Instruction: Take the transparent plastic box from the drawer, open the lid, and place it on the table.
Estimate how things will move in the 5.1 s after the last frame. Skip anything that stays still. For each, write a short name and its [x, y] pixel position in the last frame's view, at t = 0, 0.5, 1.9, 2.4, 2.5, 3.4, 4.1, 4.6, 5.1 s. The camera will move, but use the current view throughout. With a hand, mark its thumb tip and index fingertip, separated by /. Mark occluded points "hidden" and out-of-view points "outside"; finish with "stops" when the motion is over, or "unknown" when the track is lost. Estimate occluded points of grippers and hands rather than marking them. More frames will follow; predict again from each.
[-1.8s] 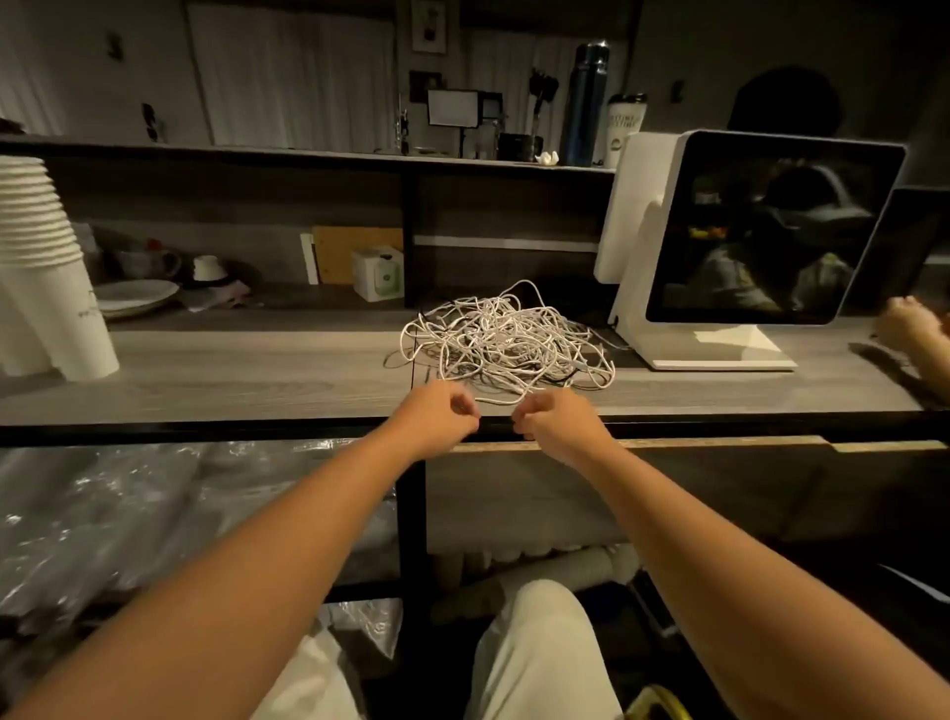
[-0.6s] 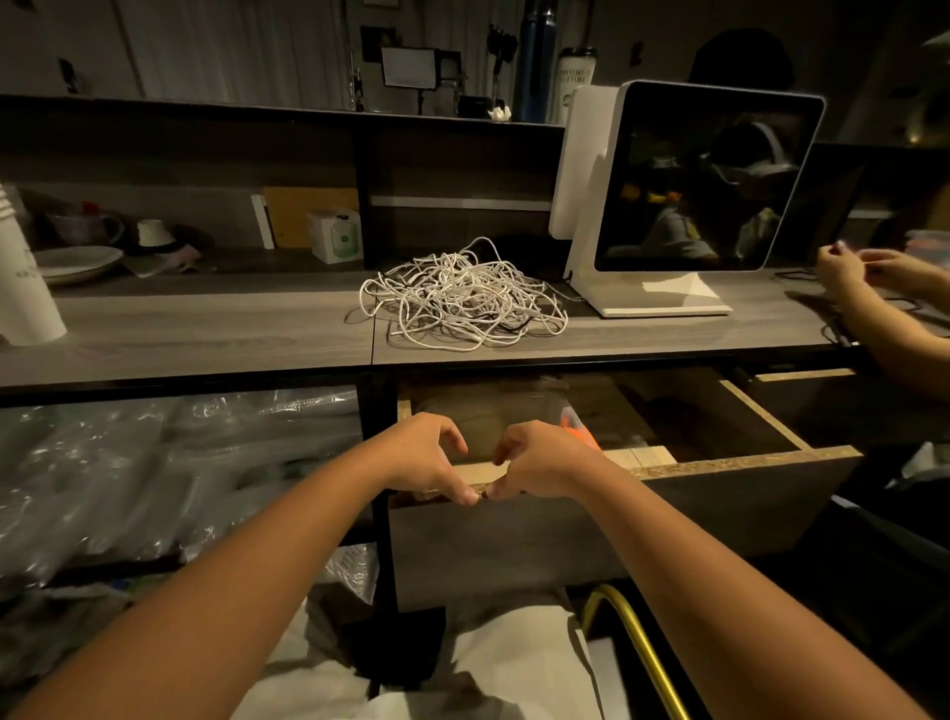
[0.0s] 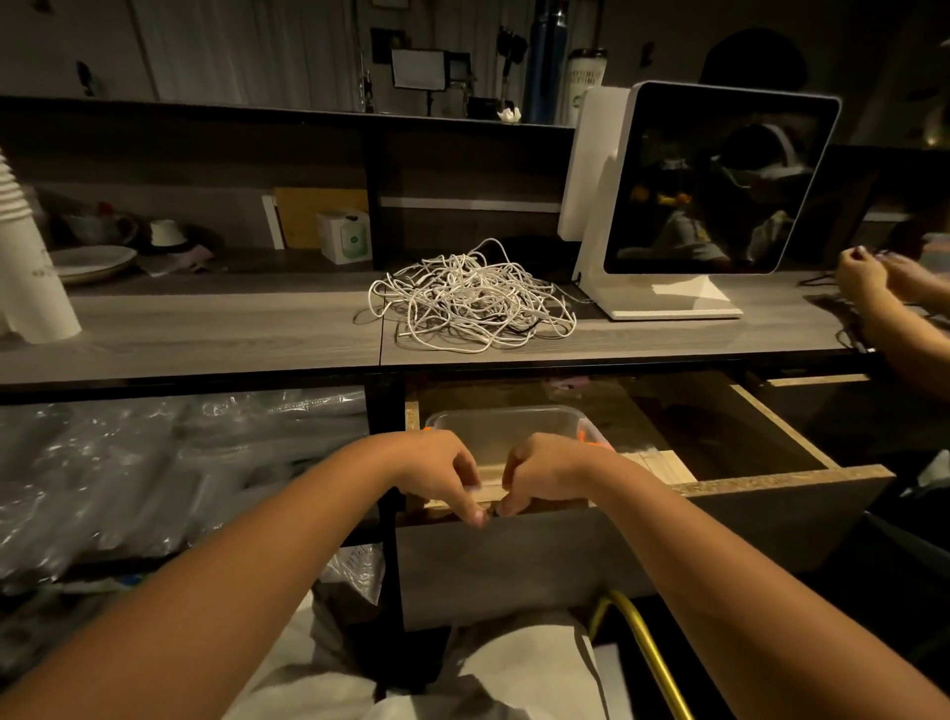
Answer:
clear plastic box with orange latches: [505, 438] [508, 431] [299, 208] [298, 239] [302, 240] [312, 258] stops
clear lid with orange handle: [601, 441] [601, 441] [601, 441] [601, 441] [601, 441] [601, 441] [601, 441] [608, 440] [570, 409]
left hand: [488, 518]/[483, 483] [470, 438]/[466, 436] [295, 222]/[289, 219] [347, 258]/[345, 243] [351, 254]/[350, 243] [437, 283]/[446, 274] [564, 467]/[561, 463] [575, 492]/[580, 472] [525, 437]/[526, 427]
right hand: [496, 508]/[506, 486] [485, 431]/[493, 438] [328, 224]/[320, 210] [358, 252]/[348, 231] [362, 254]/[352, 230] [470, 274]/[452, 280] [594, 454]/[595, 459] [589, 469]/[600, 468] [558, 407]/[563, 416]

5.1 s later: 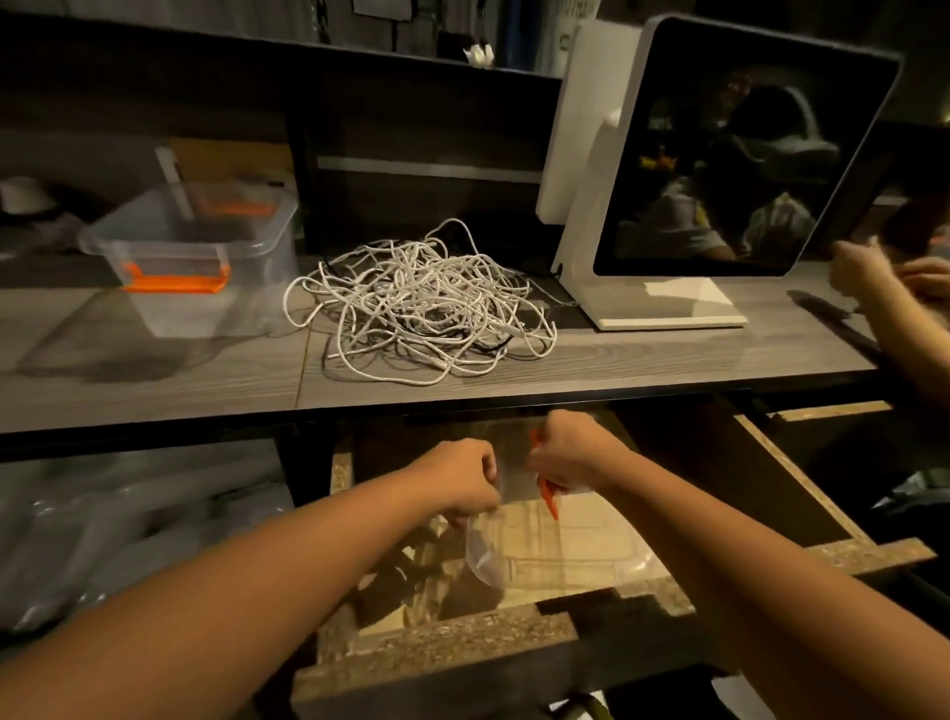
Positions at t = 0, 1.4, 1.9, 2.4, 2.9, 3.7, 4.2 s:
clear lid with orange handle: [552, 502] [104, 160] [42, 217] [78, 284] [74, 282] [68, 302] [68, 302]
left hand: [491, 499]/[493, 483] outside/[39, 172] outside outside/[15, 271] [3, 297]/[16, 262] [209, 387]/[200, 321] [345, 642]/[337, 441]
right hand: [534, 458]/[539, 468] outside outside outside/[7, 307] [4, 317]/[4, 280] [239, 356]/[238, 301] [371, 655]/[347, 474]

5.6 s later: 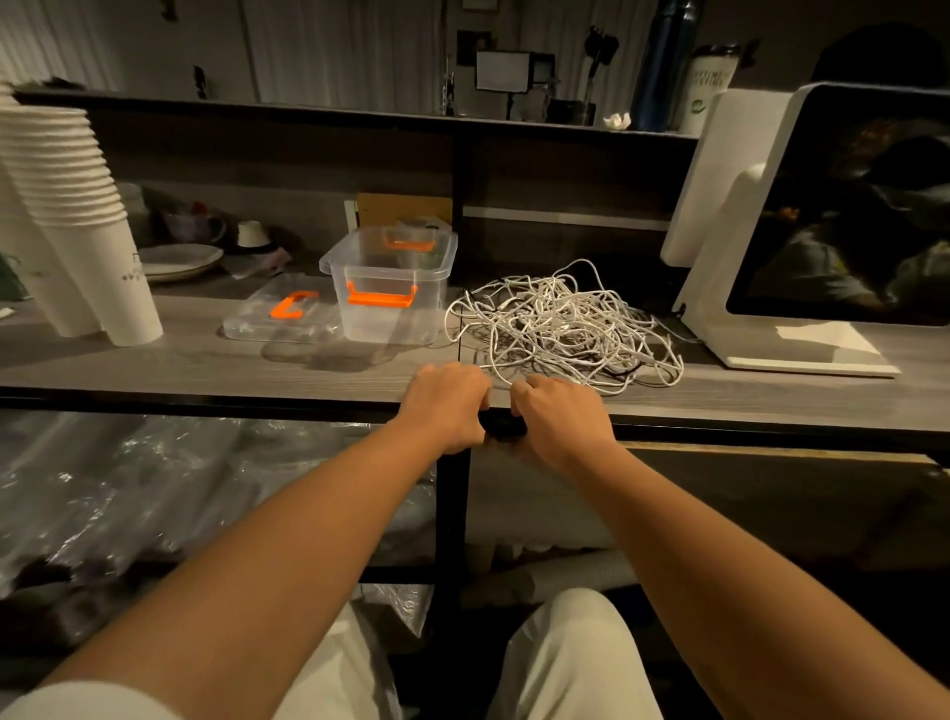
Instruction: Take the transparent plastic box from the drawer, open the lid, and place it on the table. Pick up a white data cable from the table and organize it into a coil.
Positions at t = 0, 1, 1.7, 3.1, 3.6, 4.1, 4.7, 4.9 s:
white data cable: hidden hidden [533, 292] [522, 266] [536, 242] [545, 214] [529, 249] [528, 256]
left hand: [475, 421]/[484, 405] [515, 294]/[522, 299] [510, 293]/[523, 292] [515, 256]/[521, 253] [528, 267]/[516, 242] [521, 245]/[527, 263] [499, 227]/[531, 243] [500, 223]/[523, 250]
right hand: [500, 432]/[516, 397] [565, 271]/[552, 273] [545, 293]/[526, 282] [519, 290]/[520, 293] [540, 253]/[532, 262] [580, 228]/[563, 245] [549, 256]/[540, 267] [541, 263]/[535, 272]

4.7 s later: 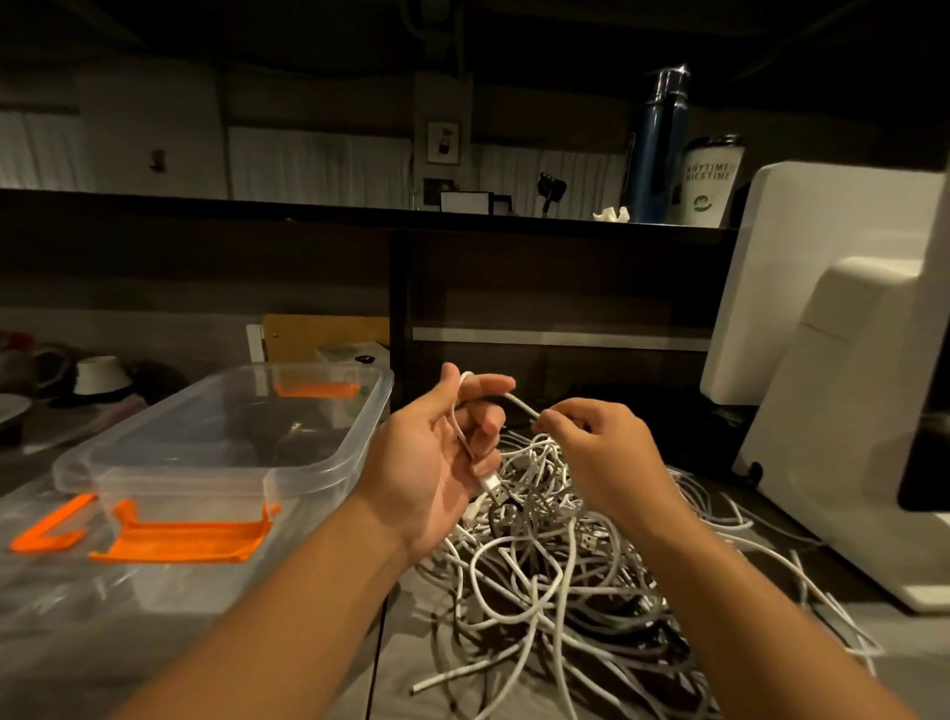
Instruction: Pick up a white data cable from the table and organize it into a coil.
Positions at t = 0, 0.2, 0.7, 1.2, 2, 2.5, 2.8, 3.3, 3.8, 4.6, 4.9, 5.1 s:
white data cable: [512, 401] [512, 414] [472, 463] [486, 387] [473, 394] [445, 400] [477, 405] [499, 415] [443, 385] [500, 425] [467, 402] [446, 387]
left hand: [455, 366]/[518, 395] [454, 361]/[503, 410] [436, 358]/[489, 392] [469, 376]/[501, 436] [503, 441]/[522, 415] [504, 409]/[495, 409] [526, 410]/[522, 422] [531, 473]/[541, 446] [507, 416]/[492, 396] [531, 488]/[535, 462] [490, 431]/[518, 404] [489, 409]/[505, 373]
right hand: [547, 408]/[533, 427] [534, 419]/[525, 434] [465, 504]/[477, 518] [500, 378]/[483, 406] [485, 467]/[457, 472] [442, 488]/[449, 513] [520, 402]/[491, 425] [510, 433]/[484, 428] [439, 500]/[451, 510] [530, 398]/[525, 398] [494, 450]/[458, 453] [452, 491]/[445, 498]

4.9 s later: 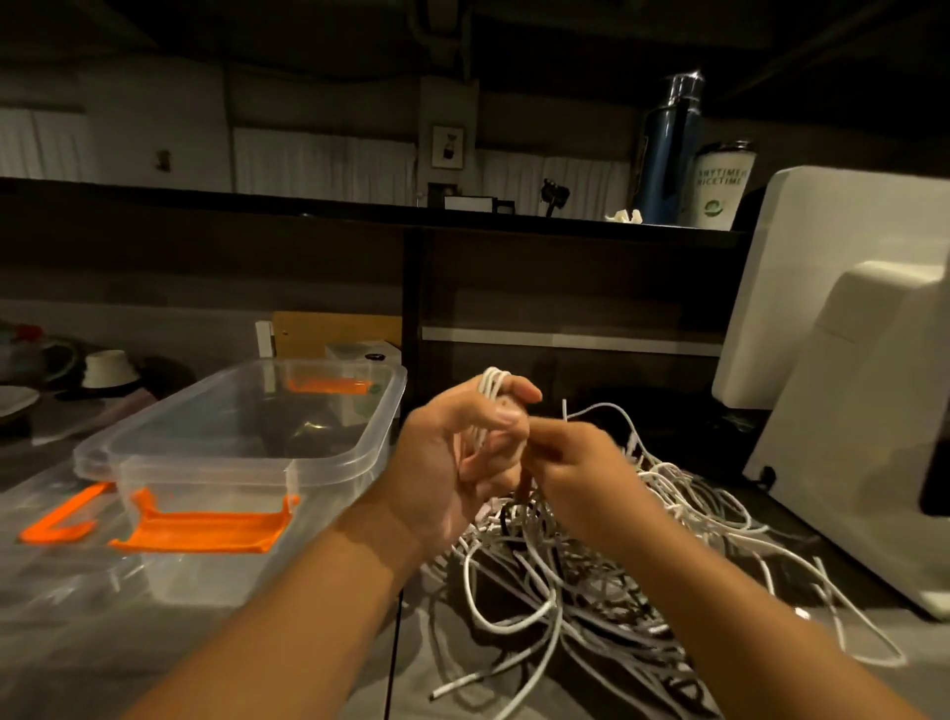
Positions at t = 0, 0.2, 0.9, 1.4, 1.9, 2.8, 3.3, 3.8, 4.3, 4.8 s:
white data cable: [488, 398] [467, 382] [503, 417] [497, 402] [484, 399] [455, 385] [508, 404] [543, 422] [495, 440] [522, 415]
left hand: [517, 425]/[542, 400] [516, 403]/[527, 369] [575, 443]/[526, 457] [505, 389]/[522, 439] [480, 361]/[534, 373] [458, 367]/[496, 366] [513, 397]/[540, 441] [553, 429]/[536, 475] [530, 408]/[522, 464] [516, 408]/[540, 407]
right hand: [511, 447]/[478, 449] [469, 489]/[461, 495] [534, 437]/[521, 433] [535, 409]/[528, 417] [475, 473]/[466, 473] [495, 445]/[494, 425] [535, 431]/[519, 413] [555, 399]/[536, 389] [523, 407]/[505, 417] [550, 389]/[537, 407]

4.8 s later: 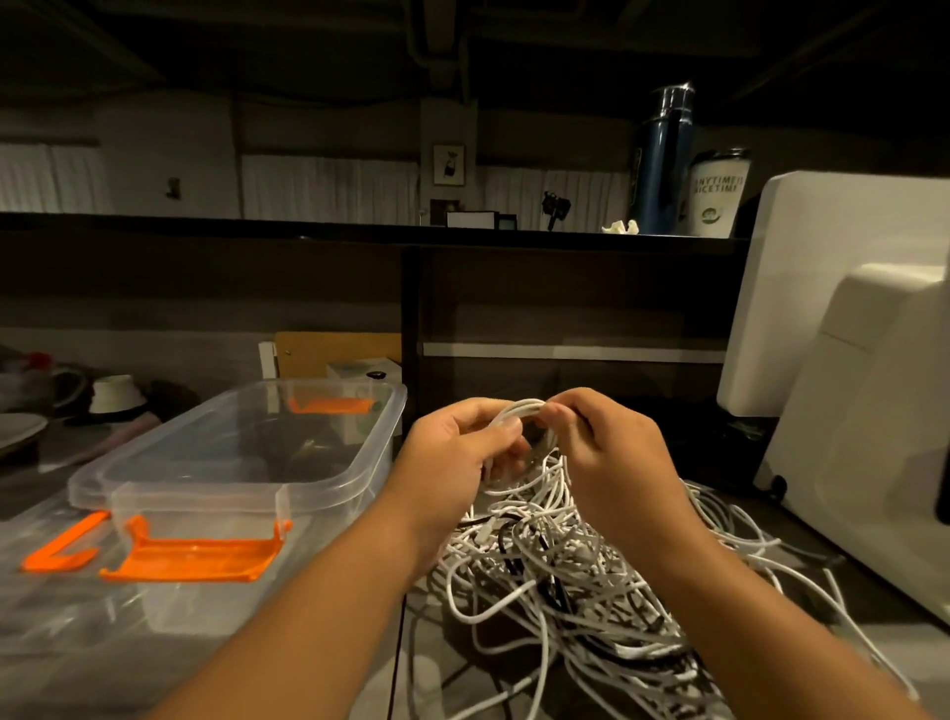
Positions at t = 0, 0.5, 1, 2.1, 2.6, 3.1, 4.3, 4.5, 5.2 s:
white data cable: [520, 430] [512, 420] [510, 429] [484, 431] [491, 442] [546, 450] [589, 464] [535, 400] [532, 466]
left hand: [513, 424]/[537, 422] [482, 395]/[500, 399] [477, 395]/[475, 420] [458, 393]/[454, 419] [502, 404]/[496, 439] [553, 453]/[551, 450] [555, 470]/[573, 468] [518, 413]/[524, 411] [523, 475]/[539, 473]
right hand: [547, 404]/[535, 422] [552, 396]/[533, 420] [545, 401]/[528, 432] [480, 469]/[484, 482] [513, 420]/[523, 439] [561, 385]/[557, 427] [553, 414]/[545, 462] [536, 412]/[524, 452] [532, 427]/[534, 434]

